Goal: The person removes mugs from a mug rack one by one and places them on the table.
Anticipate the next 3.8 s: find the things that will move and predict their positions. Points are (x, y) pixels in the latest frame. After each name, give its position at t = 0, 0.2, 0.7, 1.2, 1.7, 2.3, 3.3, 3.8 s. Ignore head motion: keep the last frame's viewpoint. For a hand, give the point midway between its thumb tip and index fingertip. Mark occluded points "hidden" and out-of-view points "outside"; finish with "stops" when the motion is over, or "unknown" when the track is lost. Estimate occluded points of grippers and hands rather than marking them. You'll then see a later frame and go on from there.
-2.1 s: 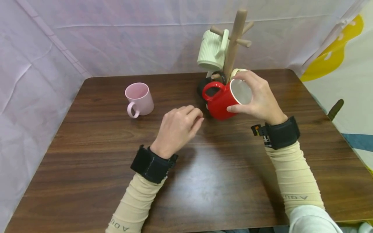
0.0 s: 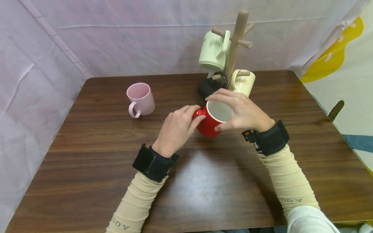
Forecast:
red mug with white interior: (213, 118) (213, 119) (210, 120) (209, 115) (206, 109) (197, 105) (183, 100) (177, 101)
left hand: (200, 114) (199, 118) (196, 119) (194, 117) (190, 114) (181, 109) (170, 107) (165, 109)
right hand: (209, 114) (209, 115) (206, 116) (206, 110) (210, 104) (216, 108) (214, 111) (214, 111)

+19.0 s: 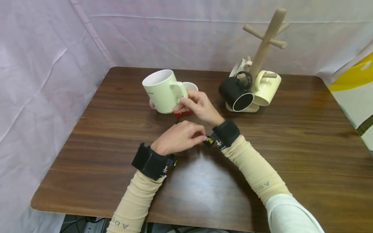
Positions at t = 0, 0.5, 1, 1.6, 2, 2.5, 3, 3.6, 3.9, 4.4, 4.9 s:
pale green ribbed mug: (163, 91) (153, 100) (145, 104) (141, 109) (140, 111) (141, 110) (142, 110) (139, 105) (137, 105) (134, 110) (133, 108)
left hand: (203, 139) (187, 139) (177, 142) (175, 143) (174, 142) (135, 101) (134, 102) (133, 99) (132, 100) (131, 105) (131, 104)
right hand: (178, 102) (170, 111) (161, 115) (157, 119) (157, 120) (156, 118) (157, 119) (162, 111) (169, 106) (175, 102) (179, 101)

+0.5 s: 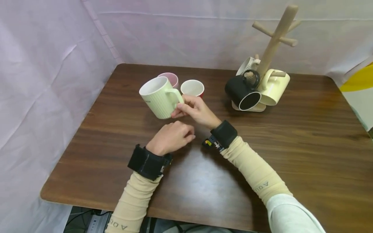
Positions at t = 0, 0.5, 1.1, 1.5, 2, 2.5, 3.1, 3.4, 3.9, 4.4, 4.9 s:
pale green ribbed mug: (160, 97) (151, 102) (147, 106) (146, 108) (147, 107) (148, 107) (145, 102) (143, 102) (140, 106) (139, 105) (140, 100)
left hand: (192, 137) (182, 139) (180, 141) (179, 139) (141, 98) (140, 99) (139, 96) (138, 97) (137, 102) (137, 101) (138, 96)
right hand: (176, 108) (166, 112) (162, 116) (162, 117) (161, 116) (162, 116) (168, 109) (175, 103) (181, 100) (185, 98) (192, 97)

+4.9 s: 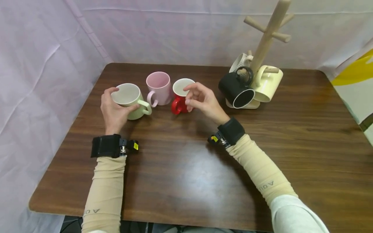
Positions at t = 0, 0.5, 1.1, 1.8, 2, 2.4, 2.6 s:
left hand: (128, 97) (126, 95) (122, 94) (146, 93) (157, 94) (171, 97) (175, 97)
right hand: (184, 97) (184, 98) (187, 100) (195, 100) (200, 98) (211, 95) (216, 95)

